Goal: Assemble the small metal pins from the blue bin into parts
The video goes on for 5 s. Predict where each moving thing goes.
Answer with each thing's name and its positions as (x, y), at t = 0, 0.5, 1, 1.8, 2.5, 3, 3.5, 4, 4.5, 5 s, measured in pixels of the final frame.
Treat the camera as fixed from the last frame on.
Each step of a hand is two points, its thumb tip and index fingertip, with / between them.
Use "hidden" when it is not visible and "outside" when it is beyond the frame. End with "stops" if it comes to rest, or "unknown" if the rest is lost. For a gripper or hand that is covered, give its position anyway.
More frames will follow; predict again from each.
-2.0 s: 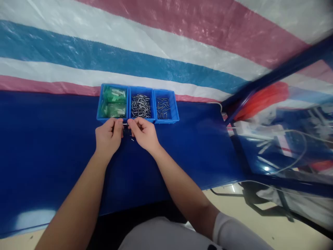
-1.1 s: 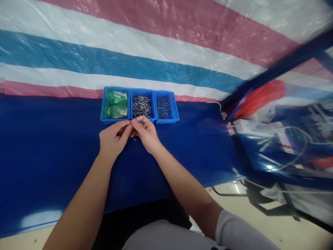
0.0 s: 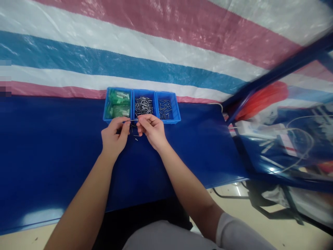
left hand: (129, 124)/(128, 118) (127, 123)/(128, 126) (128, 122)/(129, 127) (131, 128)/(133, 122) (127, 124)/(128, 126) (133, 126)/(131, 122) (126, 123)/(127, 133) (126, 123)/(127, 125) stops
right hand: (138, 118)/(138, 118) (135, 120)/(135, 120) (132, 122)/(133, 122) (130, 124)/(131, 127) (132, 122)/(133, 123) (137, 115)/(137, 128) (134, 118)/(134, 130) (133, 122)/(131, 125) (130, 123)/(130, 123) (129, 124)/(131, 124)

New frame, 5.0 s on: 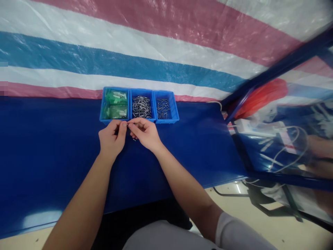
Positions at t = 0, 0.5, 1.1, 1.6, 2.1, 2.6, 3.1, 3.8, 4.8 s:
small bent metal pin: (127, 124) (128, 123) (129, 123) (130, 123) (130, 123) (130, 122) (129, 123) hidden (119, 123)
thin black wire with metal tip: hidden hidden hidden hidden hidden hidden hidden (126, 146) (123, 129)
left hand: (125, 123)/(126, 125) (125, 124)/(126, 126) (128, 124)/(128, 128) (129, 125)/(130, 130) (130, 125)/(130, 131) (129, 124)/(131, 130) (127, 124)/(129, 128) (111, 121)/(115, 125) (113, 121)/(119, 124)
right hand: (126, 125)/(128, 124) (126, 124)/(128, 124) (127, 123)/(130, 124) (128, 121)/(131, 124) (128, 121)/(131, 124) (128, 122)/(131, 123) (128, 125)/(128, 124) (119, 152)/(120, 149) (125, 134)/(125, 130)

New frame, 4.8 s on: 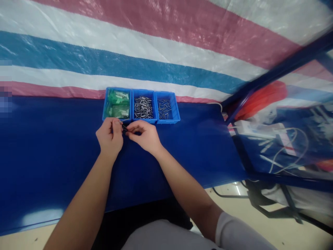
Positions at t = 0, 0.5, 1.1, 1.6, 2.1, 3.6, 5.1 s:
small bent metal pin: (121, 123) (125, 121) (123, 121) (128, 122) (129, 122) stops
thin black wire with metal tip: (125, 129) (126, 128) (130, 127) (127, 137) (128, 127) (113, 127) (112, 128)
left hand: (116, 121)/(121, 124) (122, 121)/(123, 120) (118, 120)/(122, 120) (125, 123)/(124, 118) (124, 123)/(125, 124) (127, 124)/(128, 125) (127, 124)/(128, 124)
right hand: (127, 133)/(127, 129) (125, 131)/(131, 125) (134, 119)/(139, 119) (133, 121)/(135, 120) (133, 122)/(133, 119) (131, 124)/(130, 122) (130, 123)/(130, 123)

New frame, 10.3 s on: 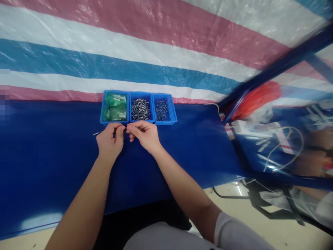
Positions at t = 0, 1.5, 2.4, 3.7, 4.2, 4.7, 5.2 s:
small bent metal pin: (126, 128) (126, 128) (126, 127) (127, 127) (129, 126) (128, 123) (134, 119)
left hand: (122, 126)/(123, 127) (122, 126)/(124, 137) (120, 127)/(124, 131) (122, 126)/(123, 136) (124, 127)/(126, 132) stops
right hand: (127, 126)/(127, 127) (129, 123)/(129, 125) (129, 123)/(130, 124) (131, 122)/(131, 123) (131, 122)/(132, 123) (134, 119)/(135, 121) (136, 116)/(137, 117)

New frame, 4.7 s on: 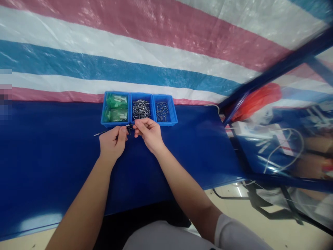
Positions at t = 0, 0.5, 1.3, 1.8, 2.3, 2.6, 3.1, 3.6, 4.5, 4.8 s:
small bent metal pin: (130, 125) (135, 121) (135, 120) (133, 116) (131, 117) (130, 117) hidden hidden hidden hidden
right hand: (135, 121)/(136, 123) (137, 118)/(138, 119) (137, 119)/(138, 119) (136, 120)/(138, 119) (138, 119)/(139, 118) (137, 120)/(137, 115) (119, 149)/(115, 142) (115, 155)/(114, 150) (118, 146)/(116, 143) (121, 143)/(118, 144)

